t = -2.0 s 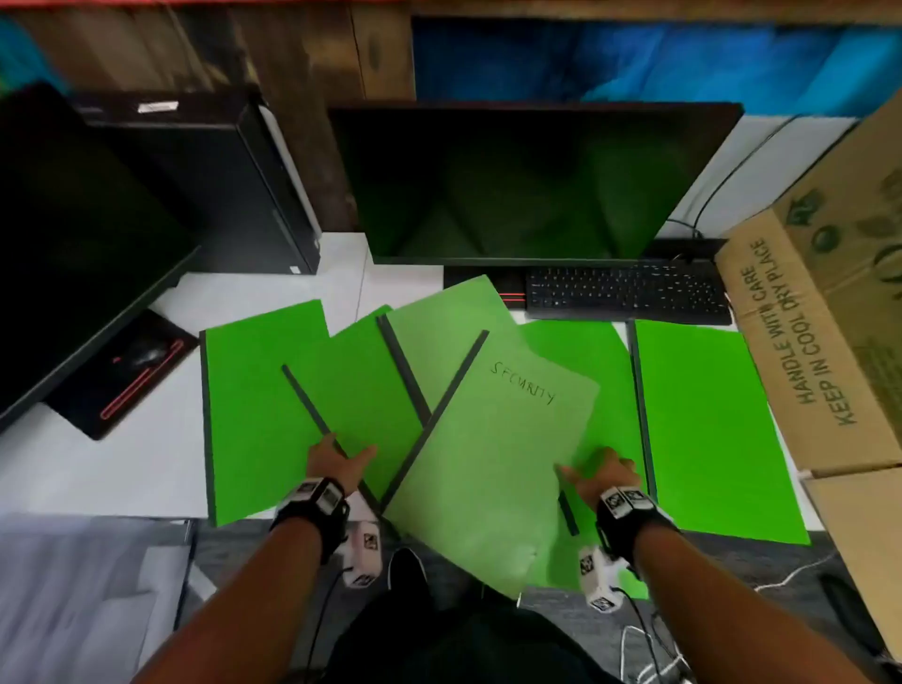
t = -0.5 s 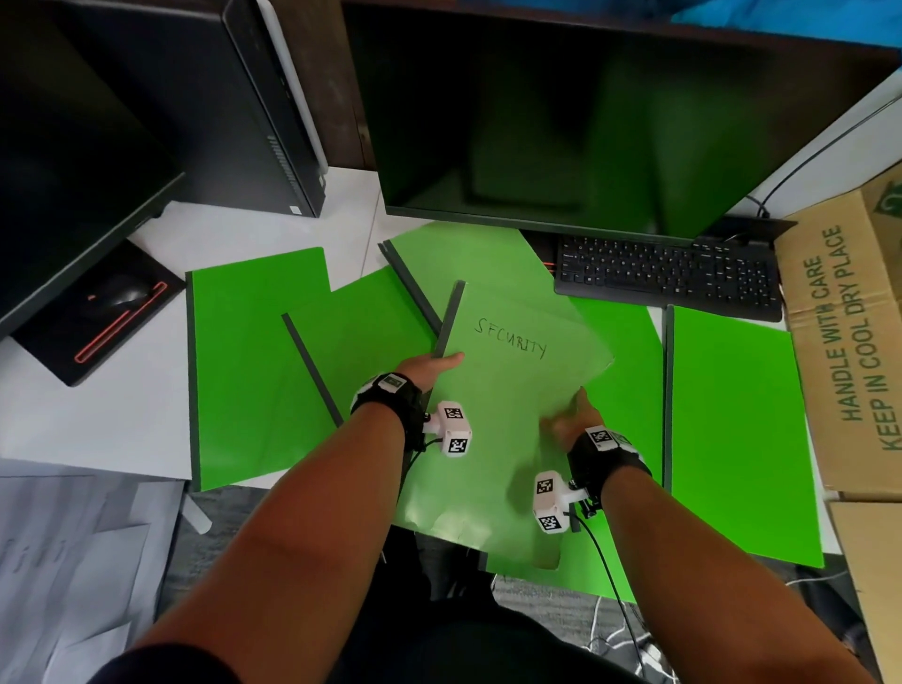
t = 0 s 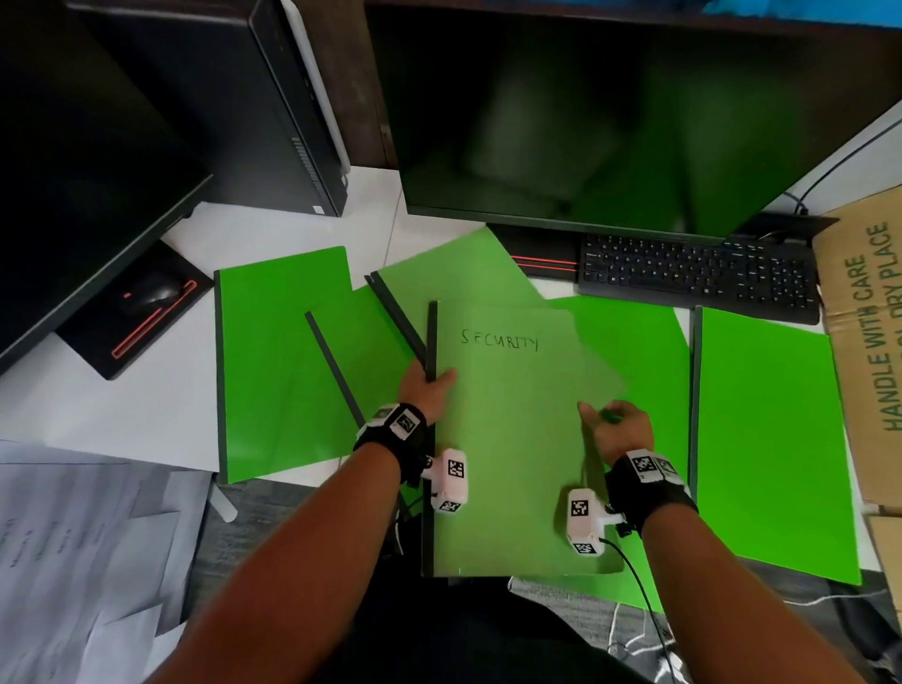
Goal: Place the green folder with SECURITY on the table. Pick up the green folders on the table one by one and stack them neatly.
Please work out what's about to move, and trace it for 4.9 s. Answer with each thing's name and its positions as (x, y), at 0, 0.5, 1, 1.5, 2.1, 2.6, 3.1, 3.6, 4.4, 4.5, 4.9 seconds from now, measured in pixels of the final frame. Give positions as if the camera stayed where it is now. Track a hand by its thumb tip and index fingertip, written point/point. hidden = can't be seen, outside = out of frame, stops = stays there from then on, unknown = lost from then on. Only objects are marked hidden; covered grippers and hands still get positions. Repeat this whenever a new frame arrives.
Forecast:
pale green SECURITY folder: (514, 440) (495, 439) (520, 428) (499, 435) (485, 441) (548, 439) hidden hidden hidden hidden hidden
pale green folder: (458, 275) (500, 286) (536, 286) (506, 290) (494, 297) (575, 287) hidden hidden hidden hidden hidden
bright green folder with grey spine: (279, 362) (279, 362) (279, 362) (282, 288) (284, 278) (366, 259) (454, 280) (410, 261) (415, 255) stops
bright green folder with grey spine: (366, 360) (366, 360) (383, 356) (330, 387) (312, 394) (336, 446) (440, 456) (398, 435) stops
bright green folder with grey spine: (641, 381) (641, 381) (641, 381) (641, 381) (641, 381) (641, 381) (619, 405) (577, 421) (560, 415) stops
left hand: (456, 370)/(442, 368) (424, 363)/(414, 397) (395, 378)/(314, 363) (307, 393)/(224, 415) (276, 396)/(252, 406) (271, 421)/(272, 406) (381, 420)/(381, 409) (351, 398)/(348, 395) (351, 399)/(348, 393) (345, 398)/(344, 394) (344, 396)/(343, 405)
right hand: (583, 406)/(603, 411) (534, 401)/(563, 393) (560, 397)/(582, 388) (546, 409)/(550, 392) (540, 418)/(546, 396) (606, 422)/(614, 402) (560, 423)/(595, 398) (549, 477)/(587, 451) (580, 462)/(659, 450) (576, 458)/(658, 440) (577, 454)/(666, 446)

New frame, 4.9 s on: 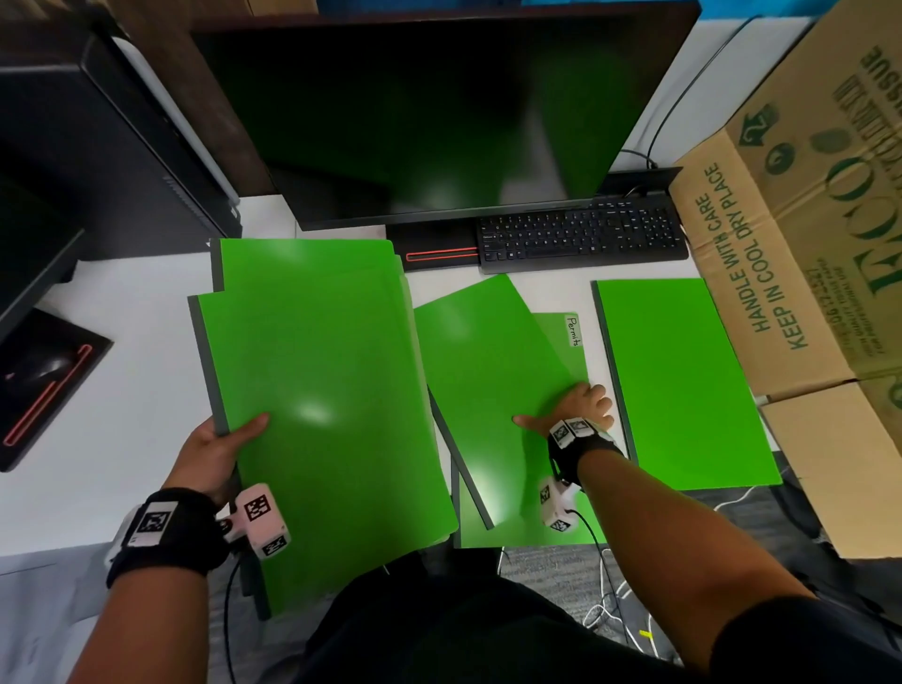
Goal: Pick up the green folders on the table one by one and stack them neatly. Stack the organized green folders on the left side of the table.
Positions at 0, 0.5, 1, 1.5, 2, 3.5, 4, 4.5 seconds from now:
bright green folder with grey spine: (303, 264) (323, 255) (306, 248) hidden hidden hidden hidden hidden
bright green folder with grey spine: (324, 440) (340, 428) (330, 425) (318, 337) (285, 339) (289, 307) (284, 242) hidden
bright green folder with grey spine: (496, 391) (500, 388) (605, 344) (432, 393) (403, 397) (380, 355) (433, 43) hidden
green folder with white label: (564, 348) (540, 518) (580, 577) hidden hidden hidden hidden hidden
bright green folder with grey spine: (684, 381) (684, 381) (684, 381) (684, 381) (684, 381) (556, 325) (452, 282) (452, 345)
left hand: (267, 416)/(268, 425) (283, 408)/(284, 402) (278, 409)/(275, 408) (345, 384)/(355, 391) (338, 404)/(332, 408) (338, 388)/(330, 373) (335, 327)/(335, 316) (368, 344)/(339, 310)
right hand: (513, 419)/(588, 391) (532, 412)/(573, 411) (662, 401)/(686, 375) (478, 384)/(496, 366) (587, 447)/(641, 433) (595, 432)/(602, 400) (498, 360)/(513, 321) (509, 341)/(525, 310)

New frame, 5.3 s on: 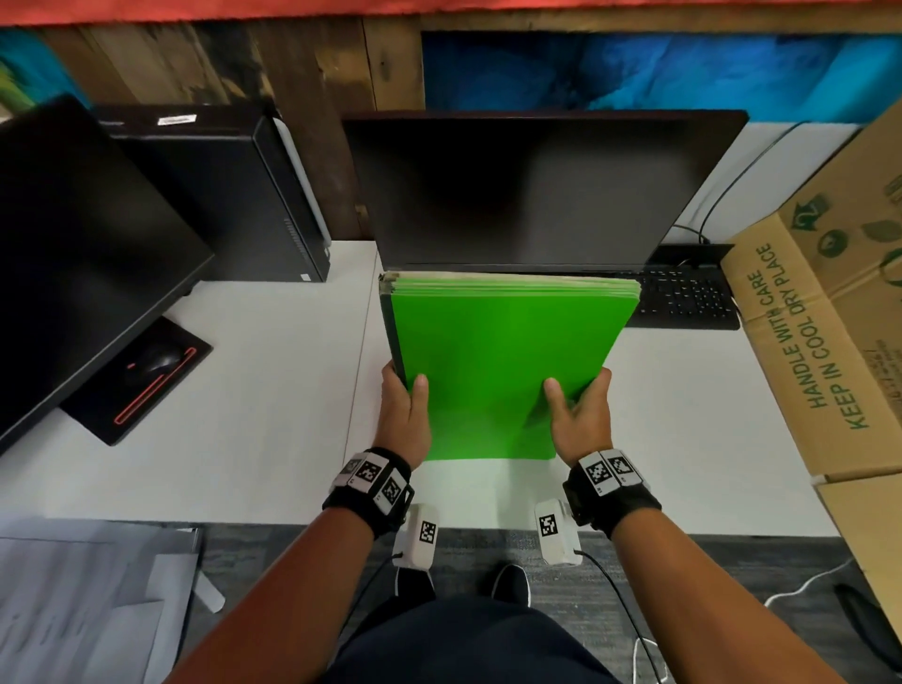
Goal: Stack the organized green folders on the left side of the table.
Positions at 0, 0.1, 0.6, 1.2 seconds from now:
bright green folder with grey spine: (500, 369) (476, 358) (324, 398) (304, 401)
left hand: (419, 373)/(409, 355) (380, 354)/(376, 339) (243, 363)/(231, 370) (231, 372)/(231, 376)
right hand: (549, 381)/(576, 364) (518, 366)/(546, 353) (365, 376)/(386, 365) (327, 398)/(362, 378)

